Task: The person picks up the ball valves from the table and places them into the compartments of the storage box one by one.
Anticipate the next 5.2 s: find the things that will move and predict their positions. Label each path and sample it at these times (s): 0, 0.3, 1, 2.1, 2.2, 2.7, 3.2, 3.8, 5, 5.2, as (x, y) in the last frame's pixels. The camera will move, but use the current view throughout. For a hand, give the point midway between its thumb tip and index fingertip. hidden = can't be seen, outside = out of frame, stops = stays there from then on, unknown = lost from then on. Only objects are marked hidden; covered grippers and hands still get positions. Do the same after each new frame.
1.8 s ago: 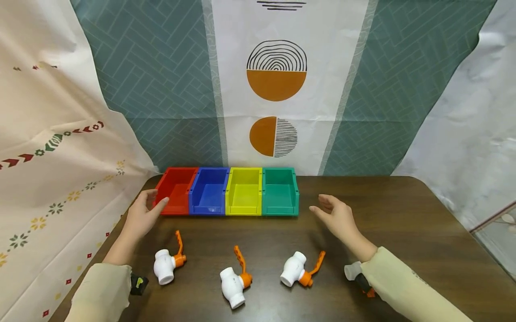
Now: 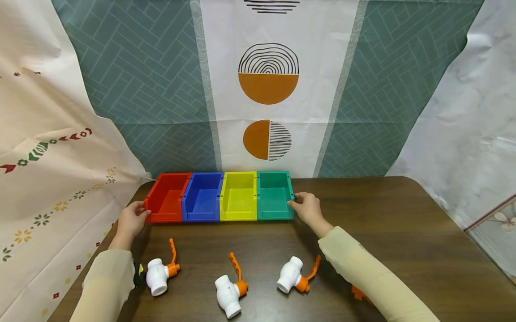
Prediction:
four-color compartment storage box: (221, 197) (223, 198) (235, 199) (250, 204) (251, 204) (257, 207) stops
left hand: (144, 208) (145, 209) (157, 211) (171, 217) (172, 218) (177, 221) stops
right hand: (289, 199) (291, 200) (305, 201) (323, 206) (324, 207) (332, 211) (334, 213) (333, 213) (371, 262) (370, 275)

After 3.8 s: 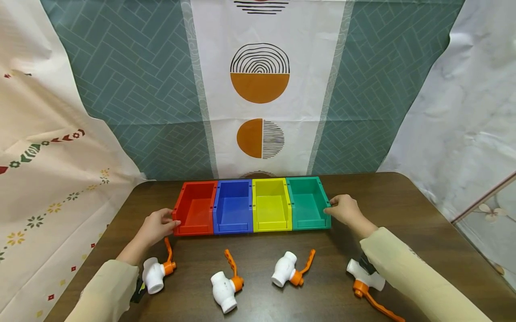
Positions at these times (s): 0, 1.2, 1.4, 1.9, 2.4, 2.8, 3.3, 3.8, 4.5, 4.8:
white ball valve with orange handle: (364, 277) (364, 277) (364, 277) (364, 277) (371, 275) (367, 271) (349, 244) (319, 220) (307, 200) (307, 201)
right hand: (326, 208) (362, 254) (361, 267) (354, 268) (351, 270) (351, 269) (337, 243) (312, 215) (299, 197) (299, 198)

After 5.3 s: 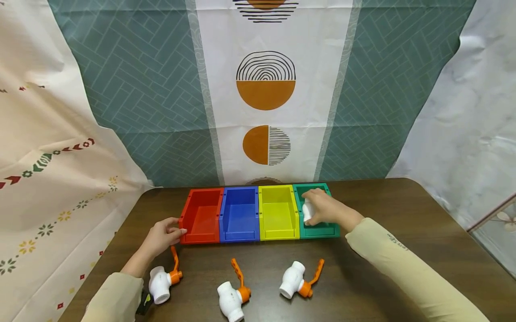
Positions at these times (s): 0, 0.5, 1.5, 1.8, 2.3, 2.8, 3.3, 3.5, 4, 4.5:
right hand: (302, 210) (300, 212) (301, 215) (301, 218) (299, 213) (302, 208) (305, 209) (299, 225) (292, 266) (289, 287)

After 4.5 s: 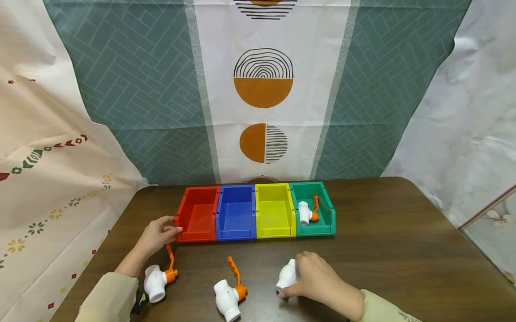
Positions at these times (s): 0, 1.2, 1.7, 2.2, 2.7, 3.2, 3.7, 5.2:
white ball valve with orange handle: (290, 279) (290, 278) (286, 267) (280, 241) (276, 216) (273, 208) (272, 211) (269, 216)
right hand: (286, 285) (286, 283) (282, 270) (276, 244) (270, 221) (267, 211) (265, 212) (263, 220)

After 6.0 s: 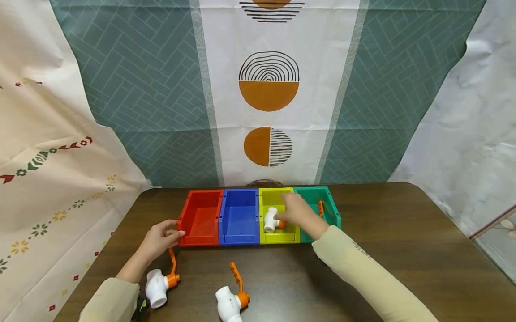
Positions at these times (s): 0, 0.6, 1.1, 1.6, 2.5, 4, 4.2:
left hand: (180, 230) (180, 230) (180, 230) (180, 231) (194, 232) (228, 309) (229, 309)
right hand: (275, 207) (317, 197) (335, 213) stops

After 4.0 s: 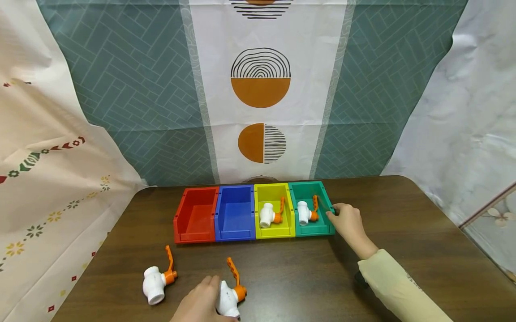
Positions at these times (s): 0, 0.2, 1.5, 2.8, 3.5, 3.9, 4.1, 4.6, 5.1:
white ball valve with orange handle: (229, 300) (229, 300) (223, 276) (222, 211) (230, 214) (230, 216) stops
left hand: (225, 303) (226, 303) (222, 279) (219, 211) (227, 215) stops

